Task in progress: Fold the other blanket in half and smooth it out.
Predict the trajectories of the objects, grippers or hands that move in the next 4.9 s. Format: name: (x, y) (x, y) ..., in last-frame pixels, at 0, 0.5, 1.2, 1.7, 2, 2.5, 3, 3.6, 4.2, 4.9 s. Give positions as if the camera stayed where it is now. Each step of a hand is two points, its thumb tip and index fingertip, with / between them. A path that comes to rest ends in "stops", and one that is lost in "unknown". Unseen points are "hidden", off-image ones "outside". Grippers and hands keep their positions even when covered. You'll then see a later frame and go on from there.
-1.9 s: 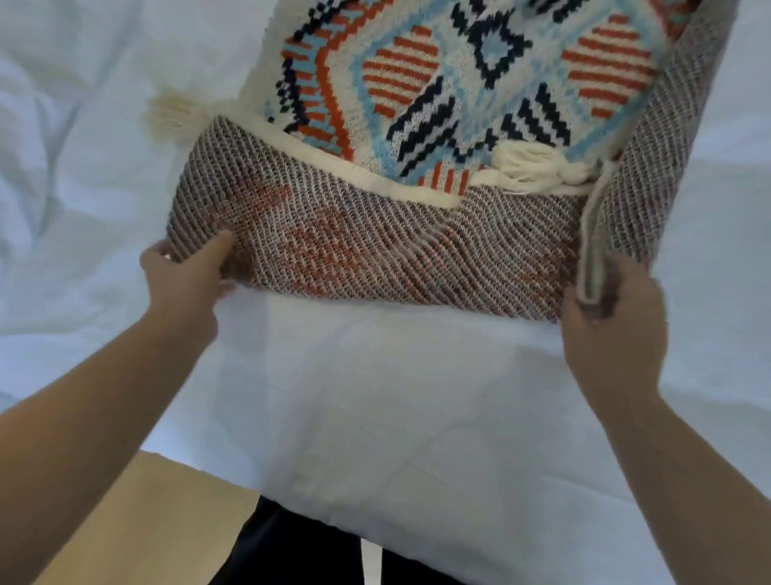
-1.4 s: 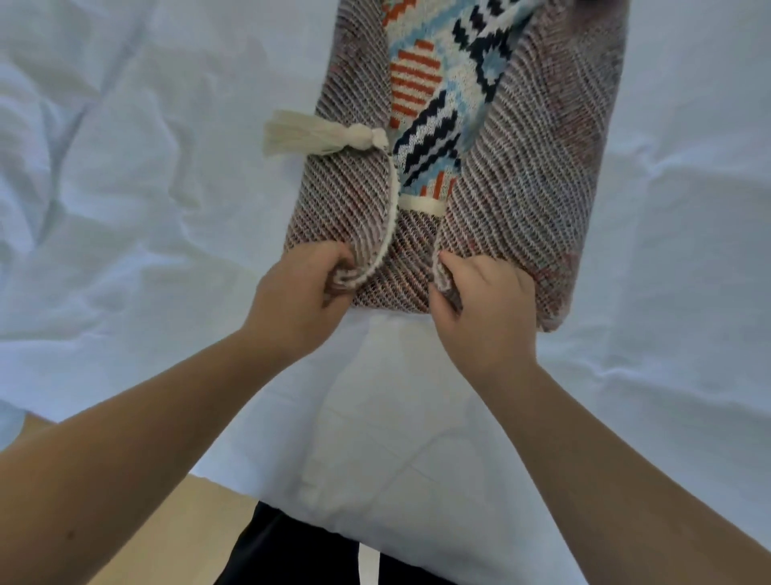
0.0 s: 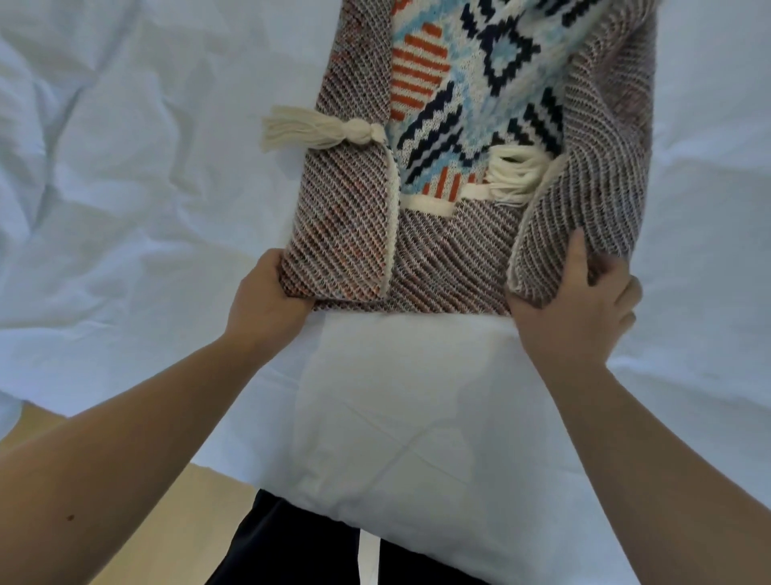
patterned knit blanket with tassels: (482, 121) (449, 229) (438, 283) (436, 285) (437, 284) (446, 262) (440, 197) (476, 211) (472, 224) (459, 195)
left hand: (323, 289)/(298, 264) (271, 420)/(238, 398) (356, 494)/(358, 399) (337, 377)/(319, 374) (342, 388)/(326, 365) (351, 372)/(342, 379) (308, 145)/(251, 116) (416, 148)/(406, 136) outside (492, 51)/outside
right hand: (509, 290)/(585, 233) (504, 481)/(510, 397) (360, 479)/(394, 408) (428, 419)/(451, 425) (427, 402)/(463, 396) (417, 380)/(432, 387) (409, 249)/(433, 233) (566, 160)/(621, 155) (638, 116)/(643, 132) (544, 53)/(529, 59)

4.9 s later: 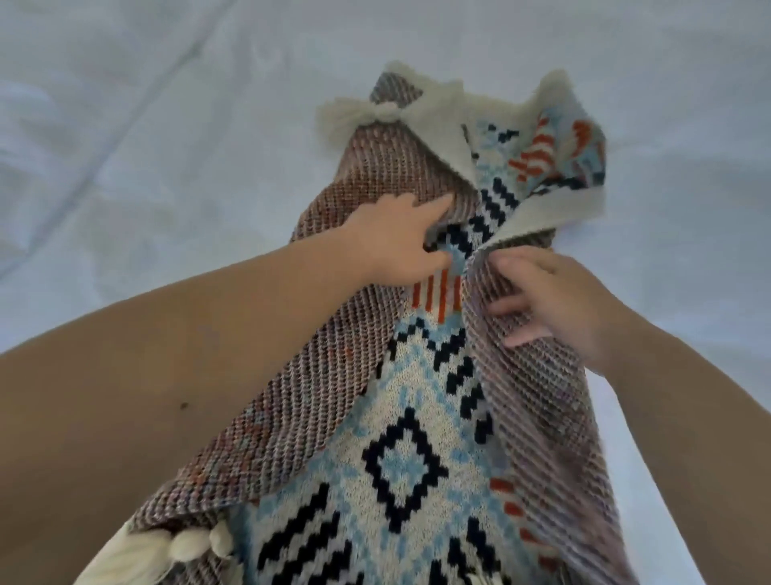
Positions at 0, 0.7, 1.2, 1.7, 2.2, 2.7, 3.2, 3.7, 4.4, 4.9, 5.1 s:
patterned knit blanket with tassels: (422, 392) (436, 349) (442, 340) (438, 353) (404, 445) (412, 459) (407, 494) (392, 505) (364, 559) outside outside
left hand: (447, 244)/(449, 184) (451, 179)/(450, 195) (442, 118)/(449, 76) (434, 201)/(436, 147) (410, 311)/(410, 263) (352, 534)/(359, 464) outside outside outside outside outside
right hand: (500, 258)/(485, 258) (484, 165)/(468, 129) (552, 136)/(540, 120) (454, 218)/(456, 205) (433, 279)/(445, 238) (357, 545)/(397, 465) outside/(350, 570) outside outside outside outside

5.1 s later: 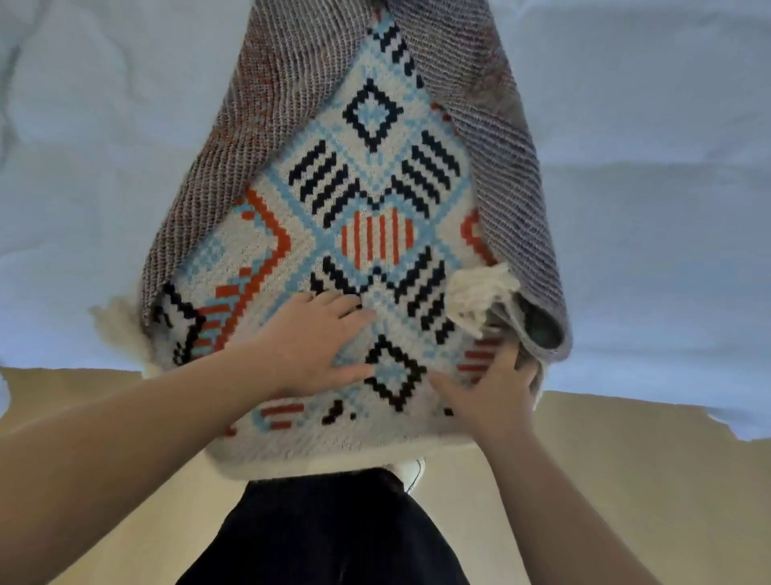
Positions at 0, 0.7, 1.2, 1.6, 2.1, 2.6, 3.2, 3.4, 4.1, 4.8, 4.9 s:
patterned knit blanket with tassels: (367, 217) (383, 164) (374, 136) (378, 119) (384, 96) (357, 58) (350, 55) (343, 38) (326, 15) (378, 24) (386, 27)
left hand: (381, 367)/(381, 303) (433, 304)/(440, 241) (379, 209)/(377, 171) (366, 132)/(341, 78) (380, 49)/(364, 18) outside outside outside outside outside outside
right hand: (429, 374)/(514, 332) (510, 345)/(579, 316) (380, 212)/(398, 171) (385, 142)/(401, 90) (383, 52)/(378, 4) outside outside outside outside outside outside

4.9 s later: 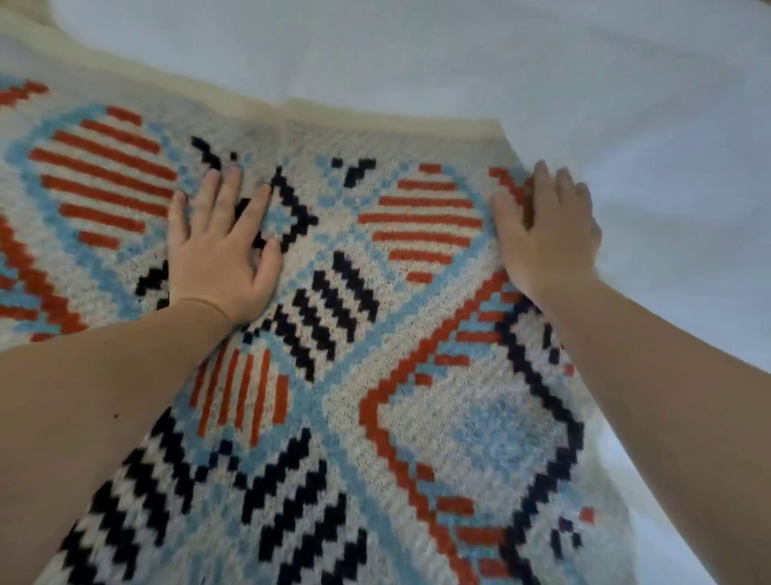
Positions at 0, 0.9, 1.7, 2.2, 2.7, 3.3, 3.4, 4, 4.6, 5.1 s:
patterned knit blanket with tassels: (301, 386) (294, 374) (301, 371) (276, 406) outside outside outside outside outside outside
left hand: (273, 235)/(255, 179) (277, 231)/(260, 175) (274, 234)/(259, 177) (283, 221)/(271, 162) outside outside outside outside outside unknown
right hand: (493, 195)/(534, 163) (454, 214)/(434, 243) (415, 199)/(457, 141) (374, 270)/(432, 210) outside outside outside outside outside outside

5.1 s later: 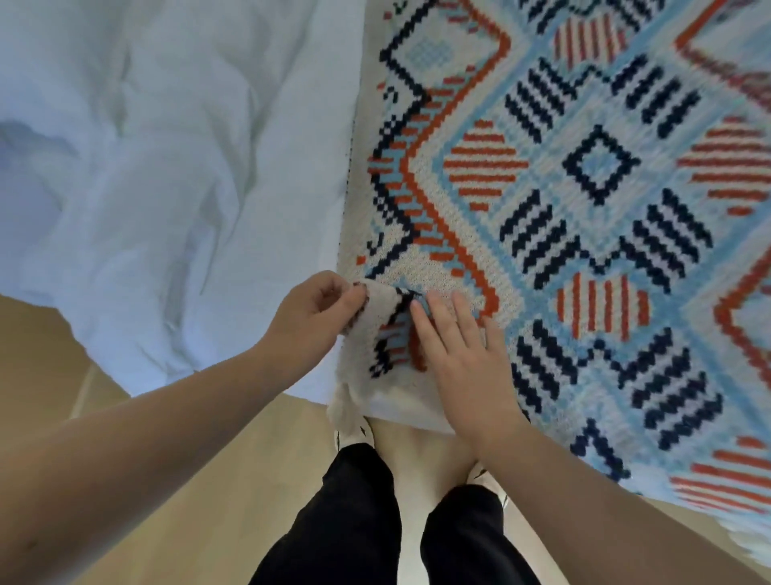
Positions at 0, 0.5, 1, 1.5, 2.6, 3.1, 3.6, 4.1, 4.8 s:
patterned knit blanket with tassels: (584, 199) (564, 188) (542, 124) (557, 120) (502, 55) (504, 91) (562, 101) (620, 143) (681, 102)
left hand: (363, 291)/(355, 305) (369, 345)/(383, 338) (413, 167)/(422, 197) (420, 99)/(434, 112) (369, 51)/(366, 69) (396, 99)/(393, 89) (471, 168)/(484, 136) (684, 249)/(670, 254) (701, 126)/(656, 115)
right hand: (450, 375)/(429, 297) (396, 347)/(417, 308) (450, 211)/(447, 213) (450, 115)/(463, 139) (366, 30)/(381, 58) (402, 90)/(404, 75) (478, 163)/(502, 131) (667, 268)/(662, 254) outside

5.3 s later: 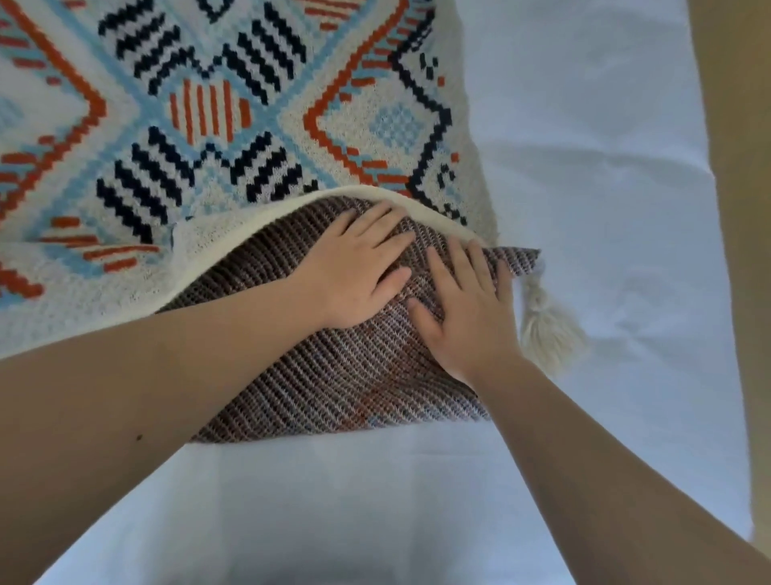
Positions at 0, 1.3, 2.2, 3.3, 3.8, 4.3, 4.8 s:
patterned knit blanket with tassels: (247, 223) (357, 233) (364, 241) (341, 318) (313, 292) (144, 255) (119, 249)
left hand: (409, 268)/(413, 227) (482, 132)/(468, 140) (490, 97)/(497, 74) (511, 489)/(517, 414) (183, 406)/(164, 339) outside outside/(23, 299)
right hand: (412, 294)/(432, 245) (472, 229)/(474, 168) (487, 276)/(489, 235) (559, 490)/(567, 446) (305, 414)/(309, 359) (70, 368)/(33, 299) outside/(30, 285)

